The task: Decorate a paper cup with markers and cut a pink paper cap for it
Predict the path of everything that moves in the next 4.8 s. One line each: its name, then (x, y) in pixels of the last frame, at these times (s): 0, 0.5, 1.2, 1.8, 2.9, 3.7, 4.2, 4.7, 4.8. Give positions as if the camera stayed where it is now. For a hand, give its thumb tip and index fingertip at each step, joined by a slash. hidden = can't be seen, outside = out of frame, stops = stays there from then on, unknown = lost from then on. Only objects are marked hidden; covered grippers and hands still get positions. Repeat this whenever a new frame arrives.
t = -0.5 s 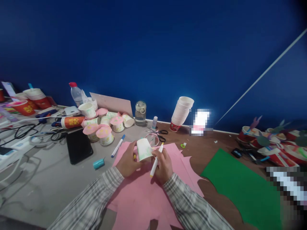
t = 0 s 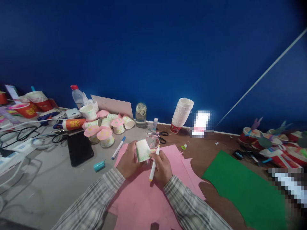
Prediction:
white marker with yellow tip: (154, 164) (155, 167) (145, 168) (164, 161) (162, 171) (160, 171) stops
white paper cup with green markings: (143, 151) (135, 143) (137, 145) (143, 154) stops
left hand: (146, 161)/(140, 140) (140, 152)/(129, 135) (141, 154)/(131, 136) (144, 162)/(141, 142) (147, 161)/(141, 142) (145, 162)/(141, 142) stops
right hand: (152, 160)/(148, 155) (149, 162)/(148, 156) (143, 167)/(138, 157) (159, 154)/(157, 149) (155, 164)/(149, 159) (152, 165)/(148, 161) stops

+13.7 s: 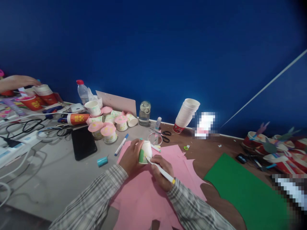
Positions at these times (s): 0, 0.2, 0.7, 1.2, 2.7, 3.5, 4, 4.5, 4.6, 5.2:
white marker with yellow tip: (161, 170) (161, 171) (164, 172) (164, 170) (161, 172) (161, 173) (165, 170) (168, 164) (168, 163) (162, 162)

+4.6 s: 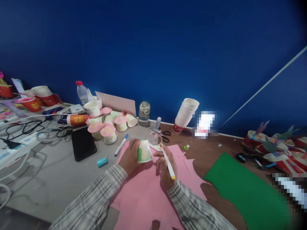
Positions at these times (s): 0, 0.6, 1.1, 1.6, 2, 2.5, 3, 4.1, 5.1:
white marker with yellow tip: (168, 163) (162, 162) (160, 165) (157, 167) (156, 166) (166, 167) (167, 165) (161, 165) (165, 168)
left hand: (148, 160)/(143, 140) (149, 163)/(144, 141) (150, 167)/(143, 140) (150, 163)/(144, 140) stops
right hand: (162, 157)/(161, 149) (157, 161)/(156, 151) (157, 161)/(155, 152) (155, 161)/(151, 154) (154, 163)/(150, 155) (162, 165)/(155, 154) (164, 161)/(161, 151) (156, 161)/(154, 154) (161, 164)/(154, 158)

